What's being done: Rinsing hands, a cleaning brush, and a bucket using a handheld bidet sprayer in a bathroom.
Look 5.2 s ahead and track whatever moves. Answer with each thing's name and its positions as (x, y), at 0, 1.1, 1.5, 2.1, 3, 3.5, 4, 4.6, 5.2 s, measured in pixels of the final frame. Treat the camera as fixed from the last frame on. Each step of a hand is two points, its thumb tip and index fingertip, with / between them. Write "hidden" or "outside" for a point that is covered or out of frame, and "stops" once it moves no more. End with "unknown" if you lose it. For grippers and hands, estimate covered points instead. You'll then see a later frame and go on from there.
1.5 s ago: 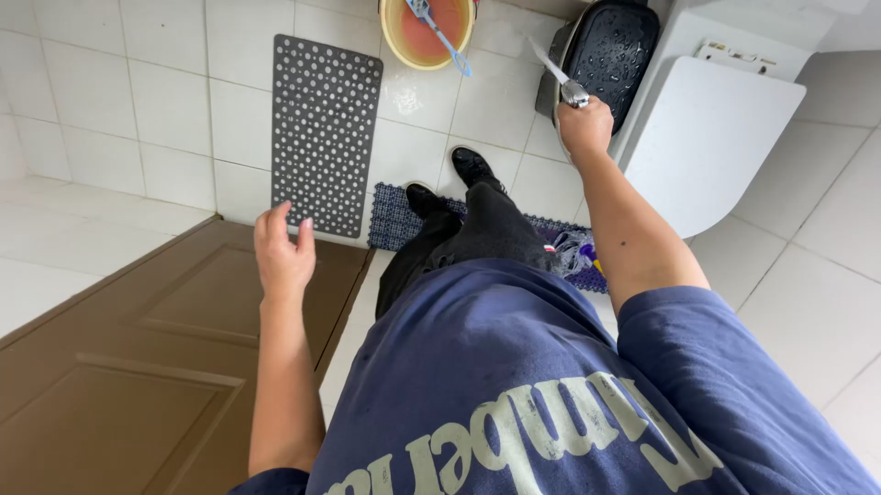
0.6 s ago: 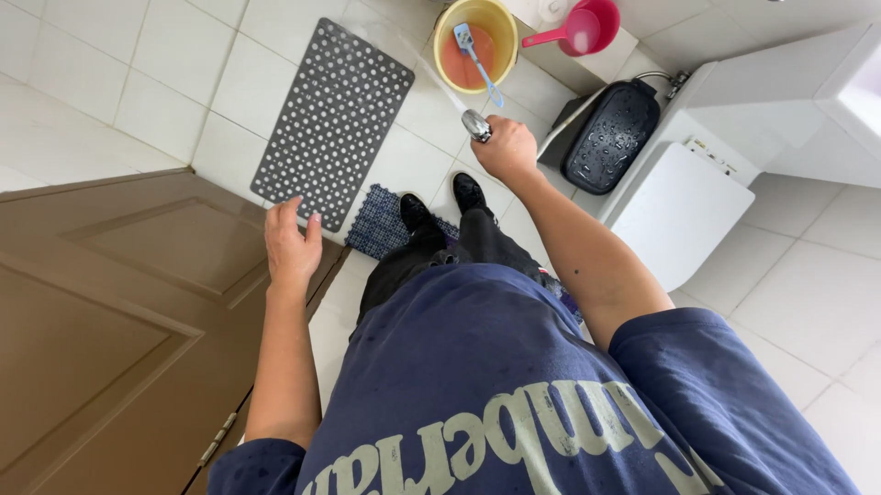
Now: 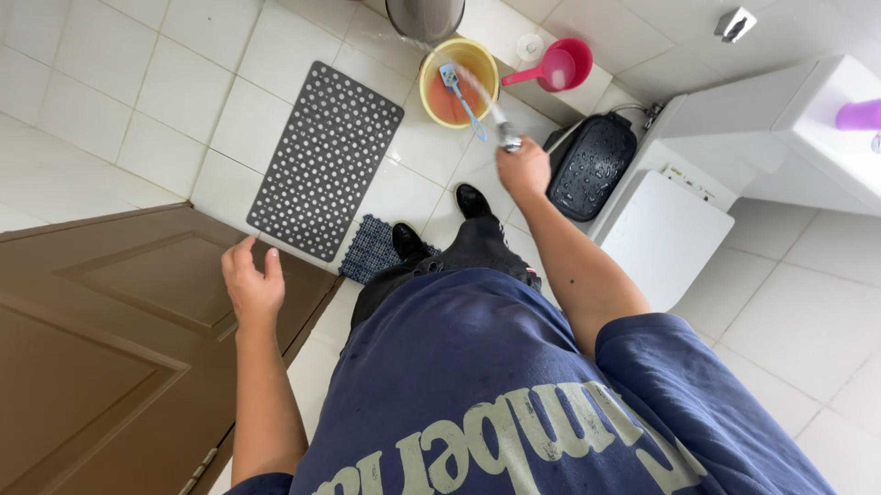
chrome bidet sprayer: (509, 138) (581, 58) (597, 37) (563, 80) (545, 80) (542, 72) (523, 104) (486, 135) (489, 139)
left hand: (273, 252)/(251, 237) (345, 207)/(323, 188) (346, 214)/(322, 196) (342, 232)/(319, 215) (346, 246)/(321, 229) (352, 247)/(327, 232) (344, 251)/(319, 237) (335, 264)/(310, 251) (348, 258)/(324, 245)
right hand: (504, 146)/(511, 148) (573, 69)/(581, 73) (585, 42)/(594, 52) (555, 86)/(564, 89) (539, 90)/(548, 92) (532, 80)/(542, 82) (514, 116)/(522, 112) (480, 146)/(494, 143) (486, 151)/(499, 148)

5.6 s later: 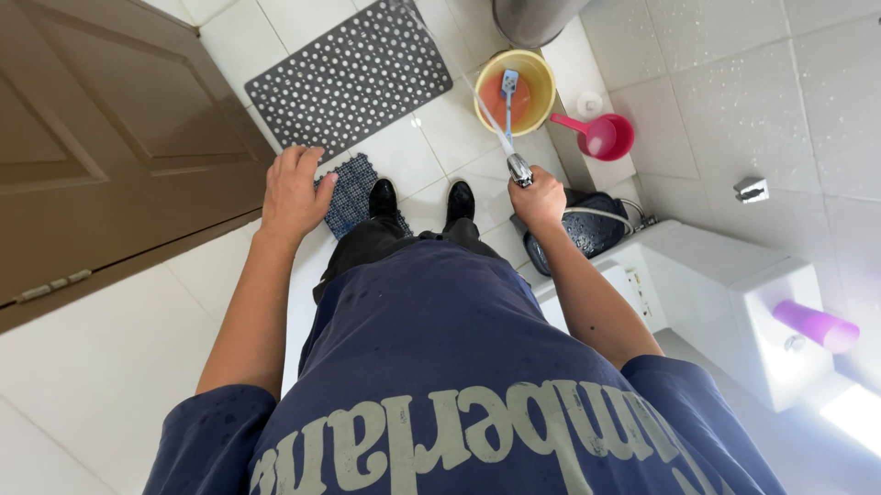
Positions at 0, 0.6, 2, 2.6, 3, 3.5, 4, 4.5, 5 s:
chrome bidet sprayer: (519, 170) (536, 212) (559, 175) (562, 177) (550, 164) (541, 153) (535, 166) (532, 164) (542, 146)
yellow plastic bucket: (515, 92) (515, 92) (515, 92) (510, 105) (471, 128) (450, 144) (443, 150) (447, 150) (471, 135)
left hand: (332, 177)/(320, 150) (325, 148)/(325, 121) (480, 171)/(484, 162) (487, 143)/(490, 139) (446, 169)/(444, 172) (427, 180)/(424, 183) (420, 184)/(417, 185) (420, 183)/(419, 186) (442, 174)/(442, 178)
right hand: (515, 178)/(523, 180) (528, 216)/(533, 219) (551, 173)/(550, 178) (557, 175)/(556, 180) (541, 163)/(545, 164) (533, 156)/(533, 158) (527, 170)/(528, 174) (521, 166)/(525, 167) (530, 146)/(534, 144)

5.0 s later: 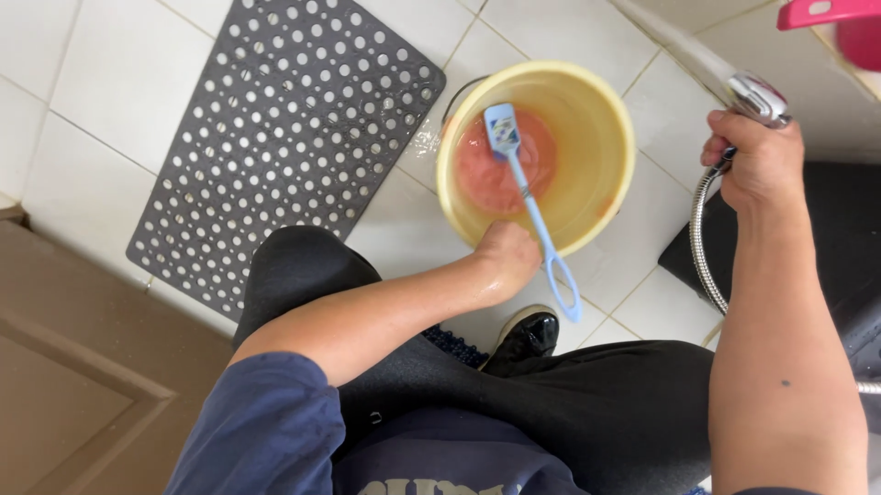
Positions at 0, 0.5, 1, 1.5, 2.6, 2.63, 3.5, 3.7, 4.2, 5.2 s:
chrome bidet sprayer: (756, 102) (798, 87) (695, 111) (503, 168) (526, 151) (527, 151) (536, 169) (530, 178) (529, 184) (525, 161)
yellow plastic bucket: (535, 158) (571, 79) (540, 93) stops
left hand: (506, 263)/(508, 267) (537, 169)/(540, 163) (578, 100)/(581, 74) (443, 35)/(457, 35) (448, 64)/(455, 55) (448, 64)/(455, 55) (457, 61)/(469, 59) (455, 61)/(472, 62) (447, 58)/(462, 50) (439, 60)/(466, 58)
right hand: (713, 117)/(723, 107) (741, 116)/(757, 108) (642, 132)/(655, 108) (484, 181)/(503, 179) (492, 163)/(506, 161) (493, 163)/(507, 161) (499, 164)/(523, 187) (493, 172)/(517, 190) (492, 176)/(517, 196) (492, 164)/(519, 179)

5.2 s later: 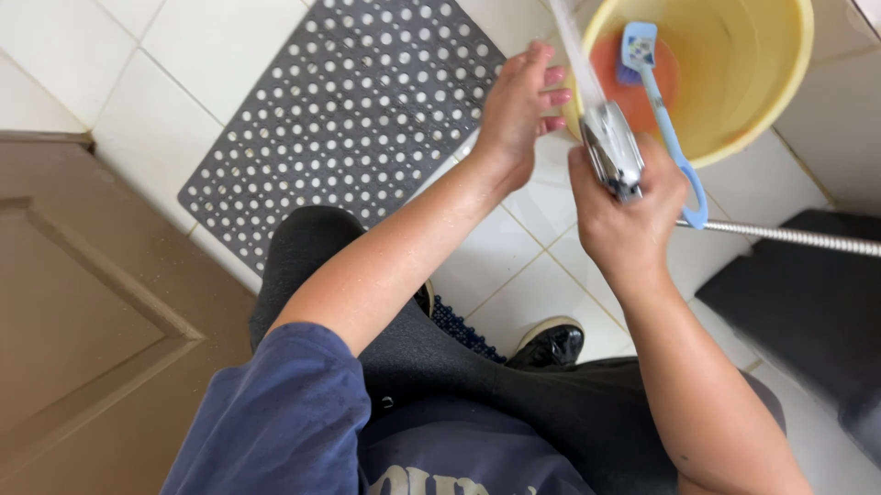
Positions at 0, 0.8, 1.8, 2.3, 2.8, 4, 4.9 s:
chrome bidet sprayer: (611, 151) (538, 140) (576, 240) (578, 235) (570, 171) (561, 172) (525, 191)
left hand: (536, 49)/(555, 56) (536, 158)/(551, 146) (606, 265)/(589, 258) (609, 267)/(591, 257) (601, 204)/(583, 198) (588, 220)/(582, 209) (568, 317)/(565, 314)
right hand: (577, 150)/(601, 169) (568, 129)/(541, 159) (537, 149)/(531, 174) (554, 159)/(548, 146) (603, 142)/(566, 153) (537, 196)/(546, 184) (514, 206)/(530, 206)

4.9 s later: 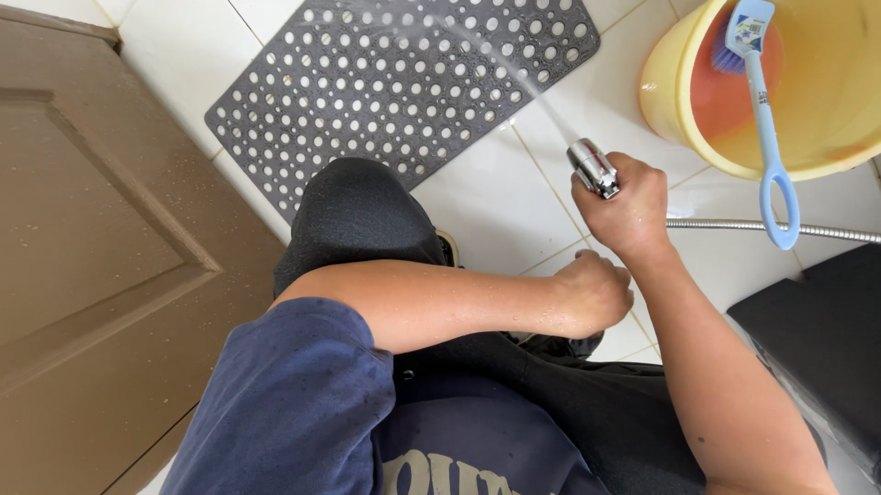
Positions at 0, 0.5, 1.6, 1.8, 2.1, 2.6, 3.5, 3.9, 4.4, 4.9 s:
chrome bidet sprayer: (592, 168) (580, 179) (581, 180) (585, 181) (588, 184) (655, 143) (780, 101) (651, 150) (639, 184) (625, 189)
left hand: (606, 311)/(602, 306) (599, 297)/(599, 295) (614, 284)/(622, 290) (615, 283)/(620, 290) (614, 283)/(616, 291) (584, 299)/(599, 284) (575, 301)/(596, 285) (575, 296)/(591, 279) (584, 286)/(596, 269) (591, 276)/(593, 267)
right hand: (576, 182)/(594, 186) (567, 188)/(586, 197) (567, 186)/(593, 201) (570, 184)/(597, 199) (571, 183)/(601, 201) (624, 145)/(647, 171) (724, 107)/(743, 106) (613, 162)/(631, 163) (596, 199)/(611, 192) (579, 207)/(587, 197)

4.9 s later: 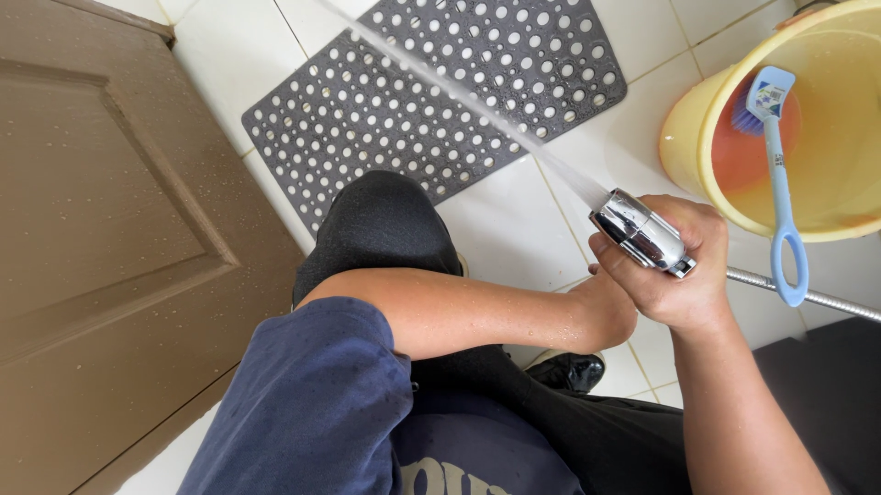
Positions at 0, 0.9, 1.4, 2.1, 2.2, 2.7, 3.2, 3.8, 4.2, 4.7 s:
chrome bidet sprayer: (641, 234) (633, 253) (622, 255) (600, 240) (604, 244) (596, 247) (624, 244) (700, 199) (738, 209) (802, 205)
left hand: (597, 312)/(599, 304) (616, 309)/(630, 313) (543, 287)/(553, 289) (533, 294)/(542, 297) (532, 295)/(541, 298) (533, 303)/(540, 305) (641, 303)/(651, 306) (640, 417)/(602, 374) outside outside
right hand: (597, 245)/(605, 237) (594, 245)/(617, 252) (596, 242)/(625, 256) (588, 242)/(614, 256) (592, 246)/(614, 254) (586, 248)/(613, 262) (606, 240)/(635, 255) (675, 201)/(694, 220) (702, 212)/(721, 239) (750, 204)/(763, 227)

